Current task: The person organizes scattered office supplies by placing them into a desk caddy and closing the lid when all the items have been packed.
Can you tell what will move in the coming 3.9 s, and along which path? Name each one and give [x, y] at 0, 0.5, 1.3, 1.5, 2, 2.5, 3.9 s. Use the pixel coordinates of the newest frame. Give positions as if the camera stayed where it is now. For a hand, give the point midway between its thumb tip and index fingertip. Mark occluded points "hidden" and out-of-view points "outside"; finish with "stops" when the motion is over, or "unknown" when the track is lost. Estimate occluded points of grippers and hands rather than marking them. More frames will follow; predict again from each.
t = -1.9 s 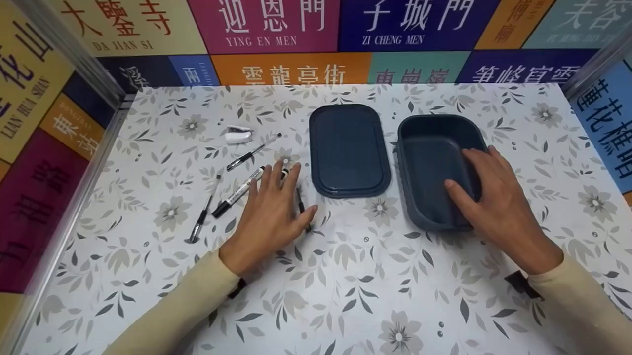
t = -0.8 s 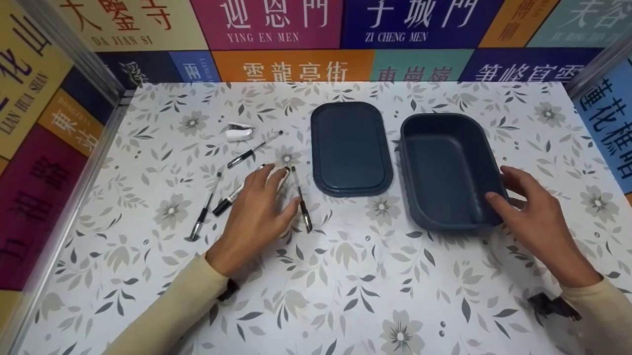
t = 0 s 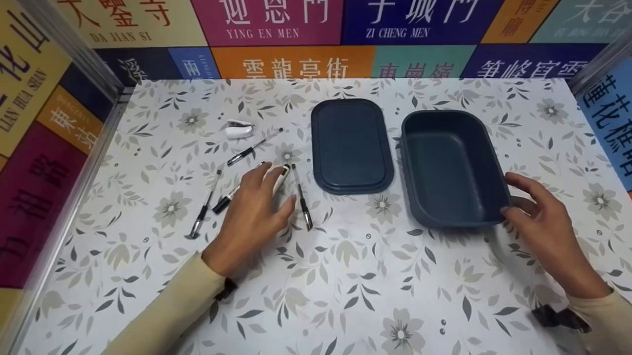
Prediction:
left hand: [294, 178] [283, 172] [248, 170] [235, 169] [219, 180] [214, 193] [206, 213]

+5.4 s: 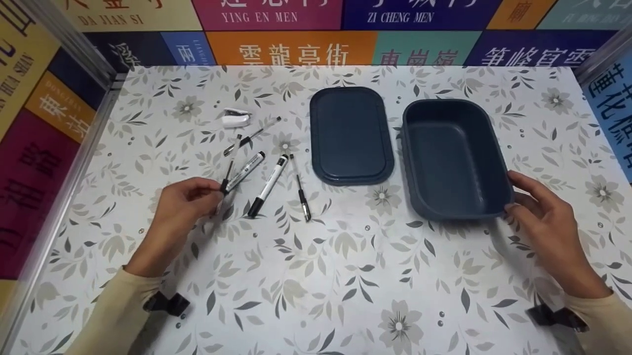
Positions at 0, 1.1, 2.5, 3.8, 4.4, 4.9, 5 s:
clear gel pen with black grip: [226, 179] [294, 154] [369, 147] [429, 143] [466, 139] [484, 143] [485, 143]
left hand: [230, 188] [290, 168] [360, 163] [414, 160] [448, 156] [466, 158] [466, 159]

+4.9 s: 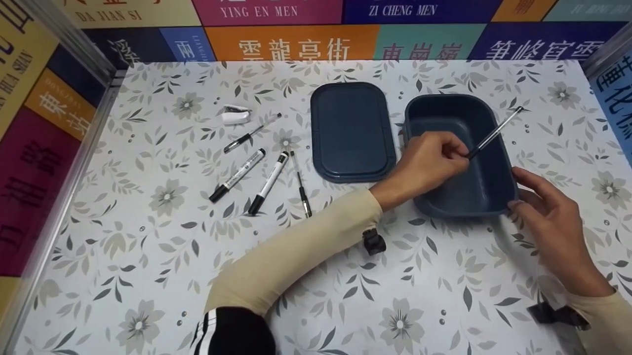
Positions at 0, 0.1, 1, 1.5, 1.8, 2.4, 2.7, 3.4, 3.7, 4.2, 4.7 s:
clear gel pen with black grip: [488, 139] [489, 140] [462, 167] [448, 181] stops
left hand: [469, 154] [469, 156] [471, 156] [462, 151] [442, 146] [411, 140] [398, 138] [326, 122] [309, 120] [268, 113] [248, 107]

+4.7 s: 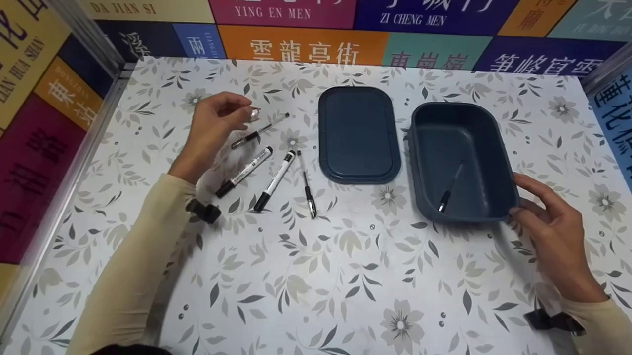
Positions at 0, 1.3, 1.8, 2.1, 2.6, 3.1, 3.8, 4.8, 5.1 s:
small white stapler: [247, 112] [244, 112] [244, 112] [243, 112] [245, 114] [251, 110] [289, 119] [314, 128] [322, 132]
left hand: [259, 105] [244, 103] [246, 107] [246, 107] [247, 112] [254, 108] [289, 116] [315, 124] [323, 129]

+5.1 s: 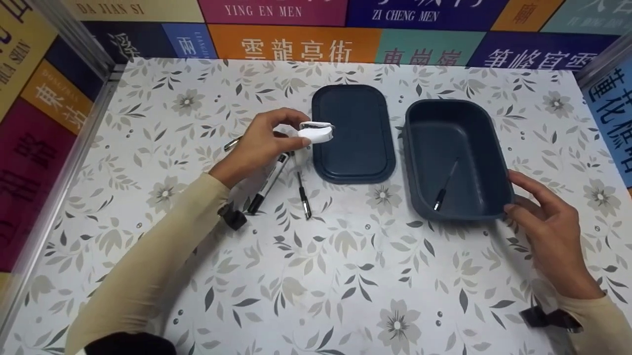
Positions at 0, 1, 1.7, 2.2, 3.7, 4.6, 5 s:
small white stapler: [315, 132] [354, 140] [383, 141] [402, 144] [424, 157] [441, 194] [441, 194]
left hand: [316, 129] [354, 134] [383, 136] [402, 138] [438, 146] [421, 140] [410, 140]

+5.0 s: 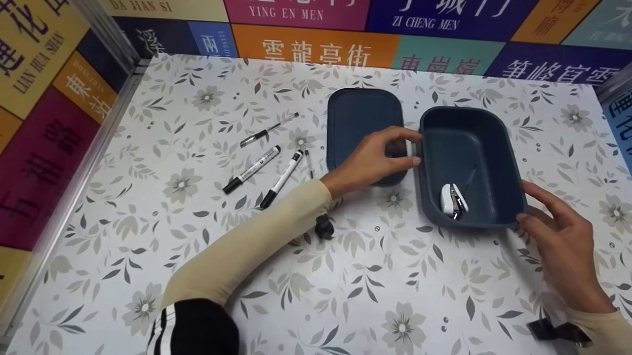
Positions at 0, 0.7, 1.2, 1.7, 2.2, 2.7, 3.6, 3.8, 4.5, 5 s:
left hand: [425, 145] [391, 139] [363, 134] [339, 128] [307, 123] [281, 123] [263, 122] [261, 124] [264, 133] [261, 137]

